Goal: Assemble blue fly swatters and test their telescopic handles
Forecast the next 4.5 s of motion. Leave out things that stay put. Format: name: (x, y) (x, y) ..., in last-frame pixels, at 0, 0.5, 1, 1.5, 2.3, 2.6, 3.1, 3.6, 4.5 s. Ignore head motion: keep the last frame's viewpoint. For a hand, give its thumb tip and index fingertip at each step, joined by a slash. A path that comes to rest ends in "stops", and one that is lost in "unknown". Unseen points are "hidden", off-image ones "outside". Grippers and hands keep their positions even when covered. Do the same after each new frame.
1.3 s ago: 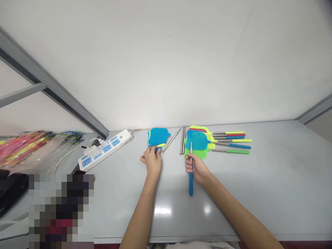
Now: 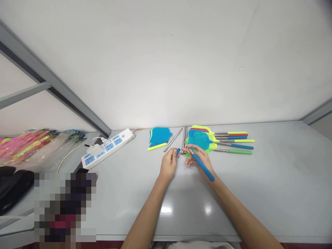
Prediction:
telescopic metal rod with blue handle: (199, 161) (200, 160) (208, 146) (207, 147) (198, 148) (198, 148) (196, 148) (195, 147) (198, 156)
blue handle grip: (174, 154) (175, 154) (177, 155) (178, 157) (177, 164) (179, 165) (181, 164) (181, 165) (187, 173)
left hand: (176, 151)/(180, 153) (177, 152)/(180, 153) (180, 153)/(184, 157) (181, 154)/(184, 158) (186, 158)/(189, 158) (187, 158)/(189, 161) (189, 159)/(190, 162) (189, 159)/(190, 163) (194, 164)/(194, 169)
right hand: (192, 151)/(188, 146) (190, 150)/(190, 145) (203, 144)/(198, 147) (200, 145)/(196, 148) (192, 147)/(190, 153) (191, 148)/(189, 153) (189, 149)/(188, 155) (191, 147)/(188, 153) (200, 146)/(205, 157)

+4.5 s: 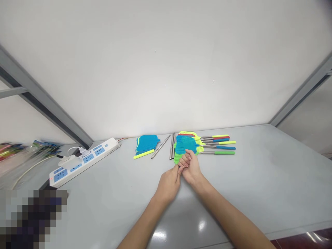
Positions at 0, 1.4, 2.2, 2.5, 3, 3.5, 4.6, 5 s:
telescopic metal rod with blue handle: (185, 160) (184, 160) (190, 165) (190, 168) (193, 167) (195, 163) (195, 168) (211, 157)
blue handle grip: (174, 178) (174, 174) (176, 175) (178, 176) (181, 177) (181, 174) (181, 178) (173, 176)
left hand: (182, 168)/(183, 174) (182, 168)/(183, 174) (182, 175)/(182, 182) (182, 178)/(183, 186) (187, 175)/(185, 188) (188, 170)/(191, 179) (191, 174)/(189, 184) (184, 174)/(179, 189)
right hand: (187, 149)/(192, 160) (187, 149)/(191, 159) (194, 150)/(198, 162) (193, 152)/(198, 164) (195, 152)/(199, 164) (196, 147)/(200, 157) (198, 151)/(198, 166) (218, 141)/(217, 154)

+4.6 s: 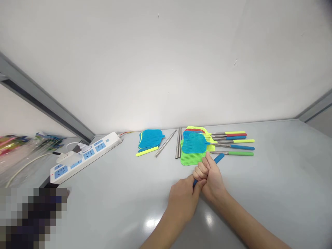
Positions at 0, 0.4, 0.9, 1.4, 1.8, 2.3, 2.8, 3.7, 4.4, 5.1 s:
telescopic metal rod with blue handle: (206, 172) (226, 160) (213, 168) (207, 172) (206, 171) (204, 170) (205, 169) (221, 156) (217, 159) (216, 162)
blue handle grip: (191, 187) (181, 185) (157, 175) (147, 161) stops
blue mesh swatter head: (151, 139) (151, 139) (151, 139) (151, 139) (151, 139) (150, 134) (157, 129) (189, 202) (187, 201) (185, 204)
left hand: (201, 179)/(198, 188) (192, 179)/(186, 194) (173, 164)/(174, 169) (152, 156)/(157, 153) (158, 147)/(159, 142) (158, 137)/(156, 134) (144, 129)/(145, 126) (190, 171)/(191, 182) (190, 170)/(193, 177) (189, 174)/(191, 182)
right hand: (210, 152)/(210, 170) (235, 140)/(233, 156) (222, 141)/(215, 152) (212, 146)/(210, 155) (210, 147)/(208, 155) (209, 146)/(207, 155) (209, 145)/(207, 153) (233, 139)/(229, 147) (224, 143)/(226, 149) (226, 143)/(223, 155)

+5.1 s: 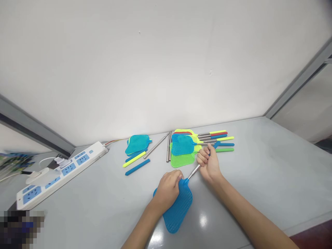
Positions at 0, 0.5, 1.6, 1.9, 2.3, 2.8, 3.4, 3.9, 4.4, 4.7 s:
telescopic metal rod with blue handle: (203, 161) (203, 160) (214, 154) (217, 155) (213, 157) (210, 158) (210, 157) (191, 160) (179, 169) (177, 175)
blue mesh swatter head: (177, 205) (178, 204) (177, 174) (181, 178) (177, 178) (172, 178) (170, 163) (148, 167) (126, 181) (124, 186)
left hand: (180, 176)/(183, 183) (182, 173)/(185, 181) (168, 161)/(169, 157) (175, 164)/(176, 159) (172, 163)/(174, 162) (169, 163)/(171, 163) (172, 166)/(176, 163) (157, 161)/(166, 165) (148, 168)/(161, 165) (149, 172)/(162, 172)
right hand: (210, 142)/(209, 153) (208, 142)/(209, 151) (230, 135)/(234, 147) (231, 137)/(236, 149) (227, 141)/(232, 151) (224, 143)/(228, 154) (223, 147)/(227, 156) (211, 147)/(213, 157) (199, 153)/(202, 166) (194, 160)/(201, 173)

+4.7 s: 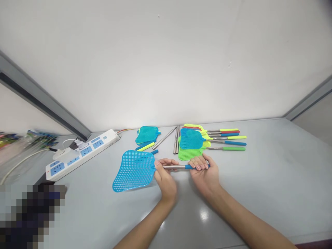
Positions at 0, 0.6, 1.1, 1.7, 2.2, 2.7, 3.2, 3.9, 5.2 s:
telescopic metal rod with blue handle: (185, 167) (189, 162) (176, 163) (167, 179) (172, 180) (174, 179) (173, 180) (175, 182) (177, 183)
blue mesh swatter head: (135, 170) (142, 173) (122, 160) (137, 144) (147, 144) stops
left hand: (157, 161)/(169, 162) (162, 160)/(175, 162) (143, 154)/(154, 152) (145, 146)/(152, 152) (151, 147)/(161, 155) (154, 149)/(163, 156) (153, 150)/(163, 156) (155, 148)/(166, 153) (154, 146)/(167, 152)
right hand: (203, 154)/(208, 168) (208, 146)/(212, 159) (201, 144)/(190, 153) (171, 183)/(168, 190) (173, 177)/(175, 189) (176, 175)/(178, 188) (176, 174)/(177, 188) (175, 175)/(172, 187) (175, 175)/(172, 189)

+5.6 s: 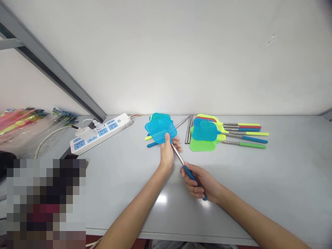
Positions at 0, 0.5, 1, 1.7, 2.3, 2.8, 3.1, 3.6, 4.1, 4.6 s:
telescopic metal rod with blue handle: (188, 171) (188, 171) (189, 172) (190, 173) (190, 172) (193, 167) (193, 166) (200, 158) (210, 150) (210, 147)
blue mesh swatter head: (161, 129) (162, 129) (164, 129) (165, 129) (165, 129) (162, 130) (161, 131) (159, 135) (162, 139) (160, 140)
left hand: (166, 133)/(179, 140) (168, 133)/(179, 141) (172, 134)/(181, 142) (174, 135)/(181, 143) (175, 134)/(181, 143) (170, 134)/(180, 142) (170, 134)/(179, 141) (171, 134)/(178, 141) (175, 135)/(182, 144) (174, 135)/(182, 143)

